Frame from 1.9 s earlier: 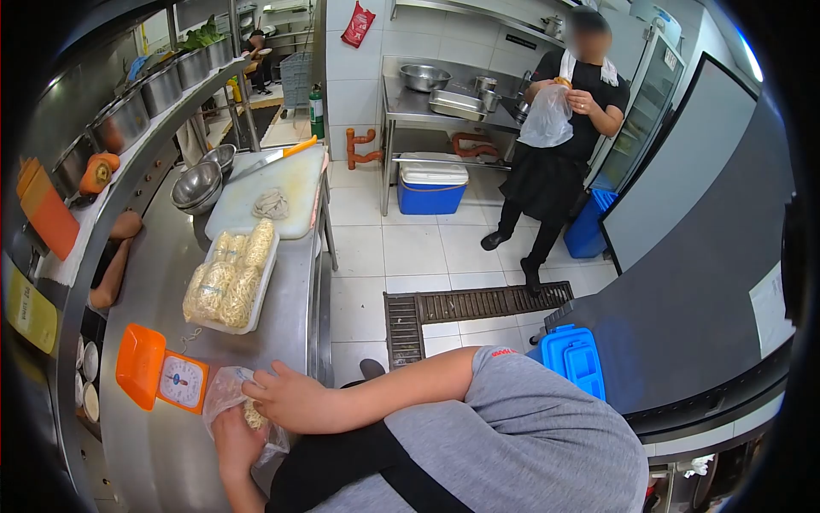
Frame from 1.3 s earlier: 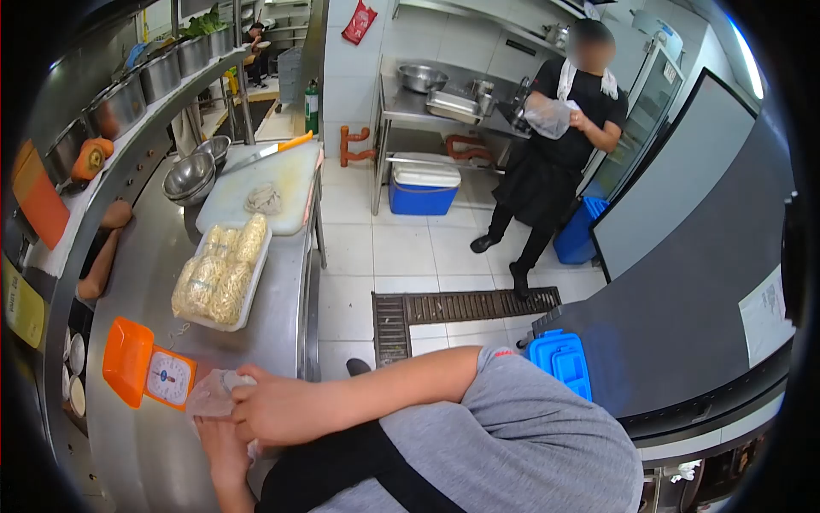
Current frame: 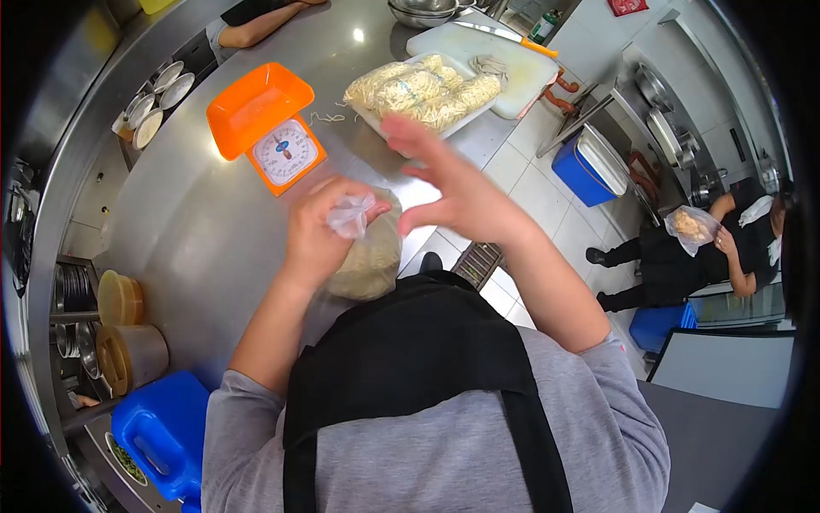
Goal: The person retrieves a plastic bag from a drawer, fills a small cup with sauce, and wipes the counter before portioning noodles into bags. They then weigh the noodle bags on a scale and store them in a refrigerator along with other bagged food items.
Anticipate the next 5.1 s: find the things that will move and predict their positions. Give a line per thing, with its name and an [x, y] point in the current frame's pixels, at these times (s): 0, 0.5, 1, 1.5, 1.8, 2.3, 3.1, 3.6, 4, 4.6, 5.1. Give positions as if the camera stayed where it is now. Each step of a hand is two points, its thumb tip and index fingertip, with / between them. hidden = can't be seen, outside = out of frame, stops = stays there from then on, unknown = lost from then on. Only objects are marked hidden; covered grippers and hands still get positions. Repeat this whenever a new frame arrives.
clear plastic bag of noodles: [364, 251] [385, 219] [385, 213] [382, 188] [378, 189] [386, 222] [664, 256] [684, 249] [688, 207] [676, 199] [678, 194]
white tray of bagged noodles: [423, 97] [423, 97] [423, 97] [427, 102] [428, 135] [480, 202] [664, 273] [675, 278] [681, 252] [695, 247] [696, 239]
left hand: [377, 216]/[372, 197] [378, 272]/[371, 211] [391, 241]/[401, 218] [400, 227]/[395, 202] [390, 228]/[385, 207] [382, 222]/[381, 210] [656, 260]/[679, 235] [680, 252]/[700, 246] [686, 213]/[702, 214] [681, 191]/[680, 190] [680, 190]/[681, 194]
right hand: [391, 210]/[389, 140] [335, 245]/[317, 239] [502, 66]/[498, 66] [460, 79]/[452, 79] [485, 141]/[475, 145] [520, 256]/[507, 243] [659, 326]/[654, 312] [672, 320]/[667, 312] [679, 281]/[674, 278] [693, 268]/[688, 265] [695, 250]/[691, 251]

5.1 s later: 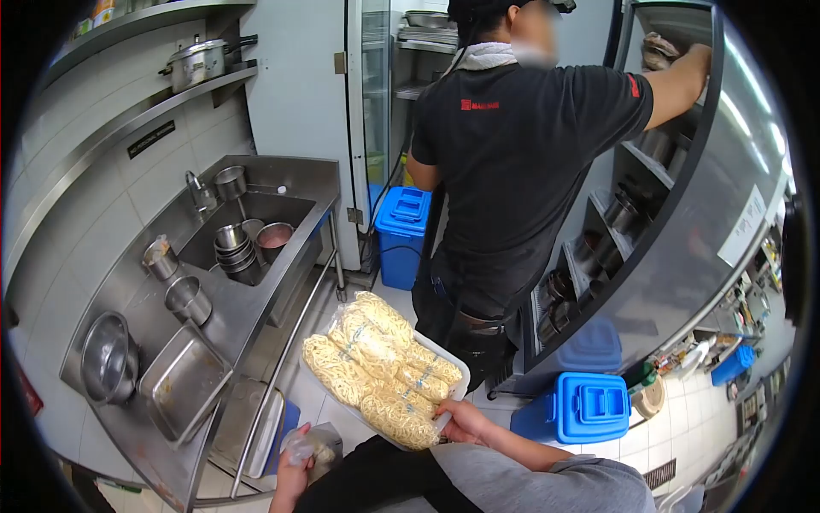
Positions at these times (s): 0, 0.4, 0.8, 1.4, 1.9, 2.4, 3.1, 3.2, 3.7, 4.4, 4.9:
clear plastic bag of noodles: [318, 451] [279, 421] [261, 417] [267, 404] [309, 311] [413, 218] [474, 163] [469, 168] [444, 145] [370, 195] [376, 218]
white tray of bagged noodles: [383, 369] [349, 379] [334, 389] [344, 378] [398, 291] [465, 277] [495, 275] [492, 274] [492, 269] [460, 288] [430, 297]
dark gray refrigerator door: hidden hidden hidden [512, 206] [512, 206] [512, 206] [512, 206] [512, 206] [414, 122] [367, 161] [358, 169]
left hand: [310, 453]/[304, 427] [282, 431]/[289, 399] [269, 429]/[273, 403] [278, 412]/[282, 387] [300, 302]/[303, 298] [406, 191]/[406, 191] [506, 138]/[499, 136] [504, 137]/[493, 132] [474, 107]/[464, 100] [377, 155]/[363, 152] [367, 185]/[361, 177]
right hand: [437, 408]/[425, 396] [389, 432]/[386, 413] [369, 443]/[372, 424] [374, 426]/[377, 409] [425, 316]/[421, 311] [485, 291]/[480, 289] [522, 293]/[514, 292] [516, 294]/[510, 292] [517, 283]/[508, 284] [485, 300]/[473, 302] [465, 308]/[453, 309]

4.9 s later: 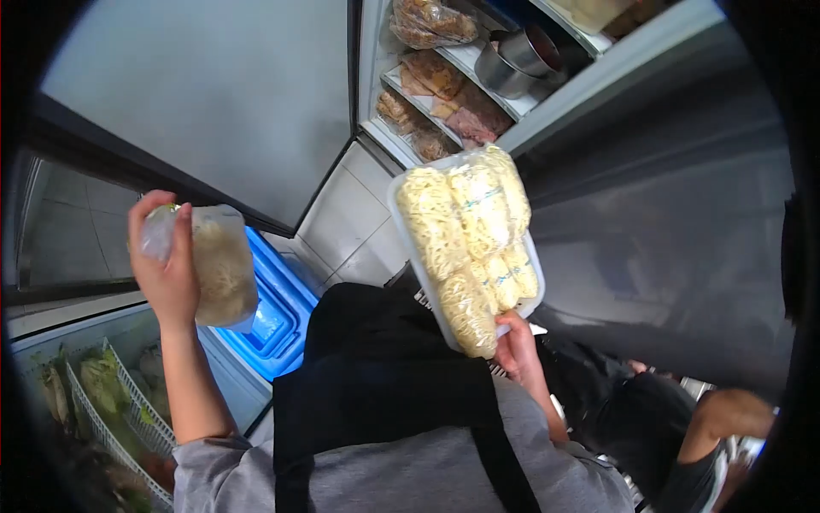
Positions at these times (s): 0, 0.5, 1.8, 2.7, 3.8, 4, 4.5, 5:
clear plastic bag of noodles: [218, 267] [396, 265] [412, 267] [417, 214] [365, 192] [357, 193] [420, 180] [395, 194]
white tray of bagged noodles: [466, 246] [465, 239] [466, 256] [478, 272] [454, 256] stops
dark gray refrigerator door: [205, 103] [298, 166] stops
knotted clear bag of brown food: [432, 145] [432, 145] [432, 145] [432, 145] [414, 181] [419, 190] [440, 195] [440, 195]
left hand: [172, 202]/[159, 186] [393, 205]/[403, 214] [428, 231]/[420, 245] [439, 195]/[430, 197] [358, 135]/[348, 137] [355, 135]/[344, 135] [422, 147]/[413, 145] [404, 147]/[397, 147]
right hand: [498, 317]/[487, 298] [507, 295]/[499, 278] [490, 286]/[492, 282] [499, 303]/[506, 302] [450, 165]/[450, 163] [427, 183]/[426, 179] [595, 137]/[618, 134] [598, 141]/[623, 137]

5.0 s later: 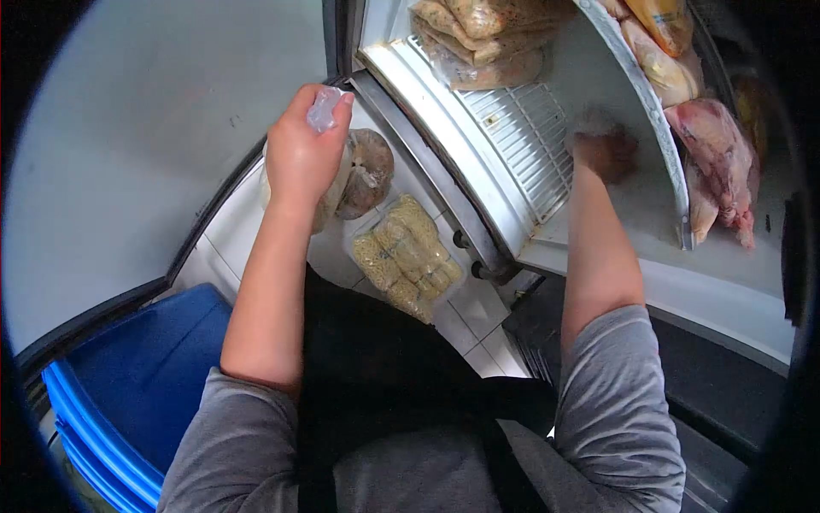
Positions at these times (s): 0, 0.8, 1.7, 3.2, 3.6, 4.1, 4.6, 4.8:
clear plastic bag of noodles: [327, 186] [312, 194] [282, 215] [322, 240] [320, 255] [385, 150] [403, 152] [399, 158]
white tray of bagged noodles: [405, 256] [405, 256] [405, 256] [406, 270] [461, 241] [524, 173] [547, 148] [565, 146]
small bag of pink meat: [602, 141] [563, 125] [365, 231] hidden hidden [451, 319] stops
left hand: [348, 96]/[328, 98] [334, 114]/[316, 111] [295, 166]/[291, 168] [355, 243]/[357, 238] [362, 179]/[362, 187] [452, 93]/[450, 102] [479, 85]/[481, 86] [460, 68]/[457, 83]
right hand: [595, 117]/[624, 120] [561, 119]/[578, 107] [394, 233]/[391, 207] [436, 304]/[444, 295] [493, 293]/[499, 279] [540, 255]/[540, 230] [513, 182]/[493, 168] [525, 153]/[502, 139]

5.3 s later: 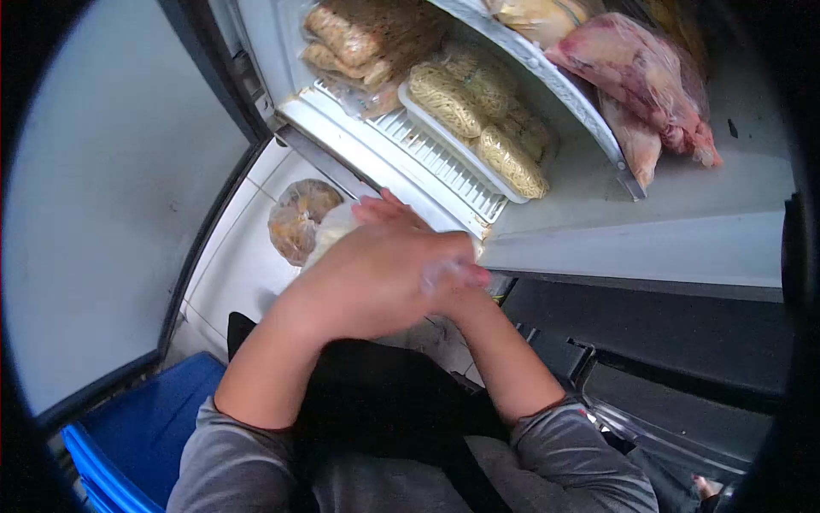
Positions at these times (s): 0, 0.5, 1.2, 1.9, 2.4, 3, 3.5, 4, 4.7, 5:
clear plastic bag of noodles: [338, 233] [417, 262] [507, 171] [531, 131] [536, 126] [513, 86] [556, 125] [549, 117] [512, 110] [534, 134]
left hand: [457, 278]/[456, 278] [423, 258]/[391, 144] [453, 183]/[469, 168] [514, 130]/[488, 90] [532, 135]/[491, 82] [508, 90]/[467, 29] [569, 127]/[556, 63] [554, 119]/[519, 68] [563, 147]/[573, 98] [540, 138]/[547, 112]
right hand: [365, 271]/[356, 219] [480, 250]/[482, 214] [480, 241]/[497, 184] [501, 187]/[569, 157] [525, 168]/[580, 160] [496, 113]/[544, 108] [550, 149]/[560, 143] [560, 145]/[571, 134] [523, 166]/[542, 160] [511, 182]/[556, 172]

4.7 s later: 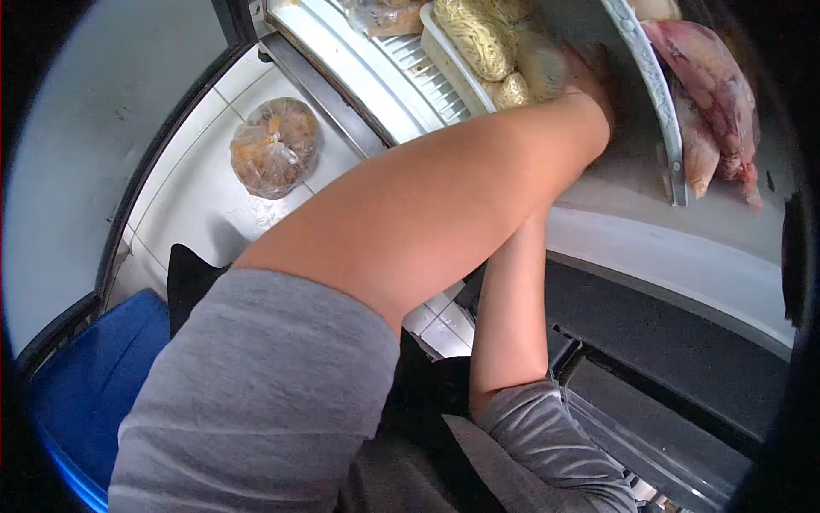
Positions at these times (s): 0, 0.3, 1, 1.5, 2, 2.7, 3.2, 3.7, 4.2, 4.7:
clear plastic bag of noodles: [548, 71] [582, 100] stops
knotted clear bag of brown food: [274, 147] [274, 147] [278, 145] [271, 164] [263, 136] hidden hidden hidden hidden [398, 81]
small bag of pink meat: [392, 301] [392, 301] [386, 292] [376, 294] [375, 255] [401, 299] [404, 304] [395, 303] [393, 304] [391, 282]
left hand: [592, 126]/[617, 83] [592, 108]/[602, 85] [279, 166]/[278, 138] [262, 158]/[264, 142] [204, 122]/[191, 98] unknown
right hand: [548, 131]/[566, 131] [541, 143]/[588, 148] [386, 303]/[387, 280] [380, 312]/[391, 276] [387, 255]/[388, 240] [406, 287]/[397, 266] [410, 295]/[404, 271] [405, 294]/[398, 272] [405, 300]/[406, 274] [389, 297]/[412, 272]

